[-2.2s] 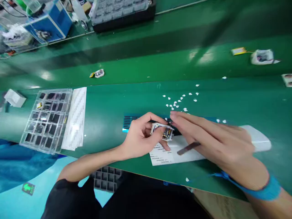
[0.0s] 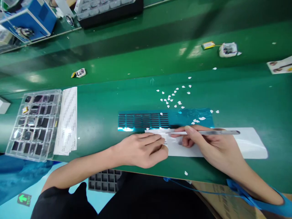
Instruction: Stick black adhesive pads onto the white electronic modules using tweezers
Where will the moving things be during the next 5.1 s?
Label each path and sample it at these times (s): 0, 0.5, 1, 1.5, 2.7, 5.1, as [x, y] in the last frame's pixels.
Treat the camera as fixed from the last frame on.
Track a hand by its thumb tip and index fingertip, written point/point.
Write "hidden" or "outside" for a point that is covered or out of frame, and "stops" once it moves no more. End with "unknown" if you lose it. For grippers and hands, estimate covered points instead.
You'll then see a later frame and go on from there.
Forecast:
metal tweezers: [205, 133] [219, 129] [211, 133] [208, 132] [221, 138] hidden
white electronic module with yellow battery: [163, 143] [163, 147] [157, 138] [157, 138] [170, 142] [135, 114]
left hand: [164, 150]/[161, 151] [161, 146]/[168, 147] [164, 146]/[169, 127] [164, 147]/[169, 127] [167, 140]/[172, 138] [142, 111]/[131, 121]
right hand: [184, 127]/[189, 147] [196, 123]/[187, 141] [182, 124]/[171, 141] [180, 125]/[171, 140] [201, 132]/[187, 131] unknown

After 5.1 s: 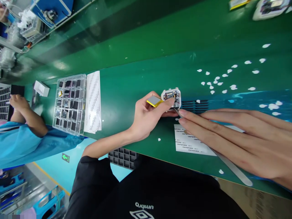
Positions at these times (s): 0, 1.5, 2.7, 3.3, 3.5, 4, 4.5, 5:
metal tweezers: hidden [262, 147] [267, 166] [233, 127] [230, 130] [232, 129] [240, 128] [232, 138]
white electronic module with yellow battery: [171, 99] [193, 101] [128, 48] stops
white electronic module with yellow battery: [271, 7] [271, 7] hidden [202, 111] [193, 109] [189, 112] [192, 115] [197, 121]
left hand: [177, 97]/[160, 108] [184, 102]/[175, 91] unknown

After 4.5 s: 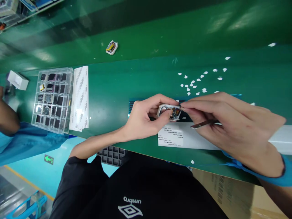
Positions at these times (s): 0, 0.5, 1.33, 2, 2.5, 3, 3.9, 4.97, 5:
metal tweezers: [204, 123] [198, 132] [191, 128] [190, 134] [217, 113] [223, 121] [233, 135] [235, 128] [234, 128]
white electronic module with yellow battery: [169, 113] [173, 118] [170, 112] [170, 115] [174, 115] [177, 134] [176, 132] [182, 126] [182, 125]
left hand: [174, 111]/[178, 109] [177, 117]/[182, 114] [174, 112]/[169, 106] [176, 111]/[167, 111] [185, 117]/[176, 110] [183, 138]/[179, 134] [173, 133]/[170, 132] [185, 133]/[195, 122] [185, 134]/[195, 122]
right hand: [186, 105]/[183, 106] [191, 110]/[181, 107] [187, 110]/[182, 101] [187, 117]/[168, 103] [180, 107]/[177, 113] unknown

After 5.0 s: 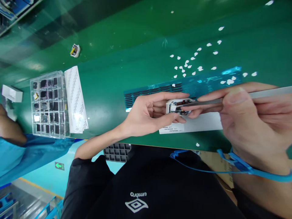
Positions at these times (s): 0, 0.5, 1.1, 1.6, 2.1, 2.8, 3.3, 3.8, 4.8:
metal tweezers: [235, 99] [227, 101] [272, 98] [266, 98] hidden [198, 115] [196, 117] [198, 114] [211, 112]
white electronic module with yellow battery: [179, 107] [178, 108] [182, 116] [186, 119] [194, 129] [135, 68] [142, 77] [146, 75] [88, 31]
left hand: [185, 116]/[193, 102] [187, 119]/[191, 103] [182, 116]/[189, 114] [182, 119]/[185, 114] [178, 115]/[187, 115] [152, 74]/[142, 81] [161, 70]/[142, 88] [158, 81]/[152, 70] [103, 47]/[100, 39]
right hand: [223, 90]/[199, 108] [217, 90]/[194, 106] [226, 101]/[212, 101] [218, 105]/[215, 97] [234, 57]/[226, 50] [188, 102]/[174, 93] [192, 104]/[167, 98] [176, 107]/[167, 94] [187, 94]/[180, 92]

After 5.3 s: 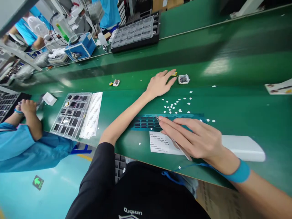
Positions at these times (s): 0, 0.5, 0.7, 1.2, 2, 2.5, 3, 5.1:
metal tweezers: [175, 141] [189, 136] [195, 121] [174, 131] [169, 121] [180, 125] [181, 123] [183, 125]
white electronic module with yellow battery: [183, 79] [164, 95] [154, 103] [150, 115] [149, 116] [154, 118] [153, 117] [163, 139]
right hand: [164, 128]/[160, 125] [176, 124]/[167, 122] [186, 114]/[173, 114] [163, 118]/[162, 118] [165, 117]/[163, 118] [172, 117]/[164, 116] [185, 113]/[168, 108] [171, 128]/[174, 133]

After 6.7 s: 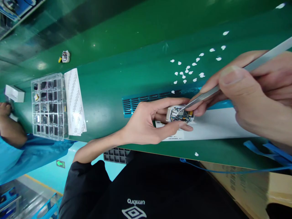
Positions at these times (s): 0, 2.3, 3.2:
metal tweezers: [235, 77] [267, 96] hidden
white electronic module with yellow battery: [180, 114] [157, 76] [155, 89]
left hand: [189, 125]/[196, 109] [157, 81]/[166, 83] [160, 89]/[147, 97]
right hand: [216, 90]/[195, 101] [210, 82]/[207, 66] unknown

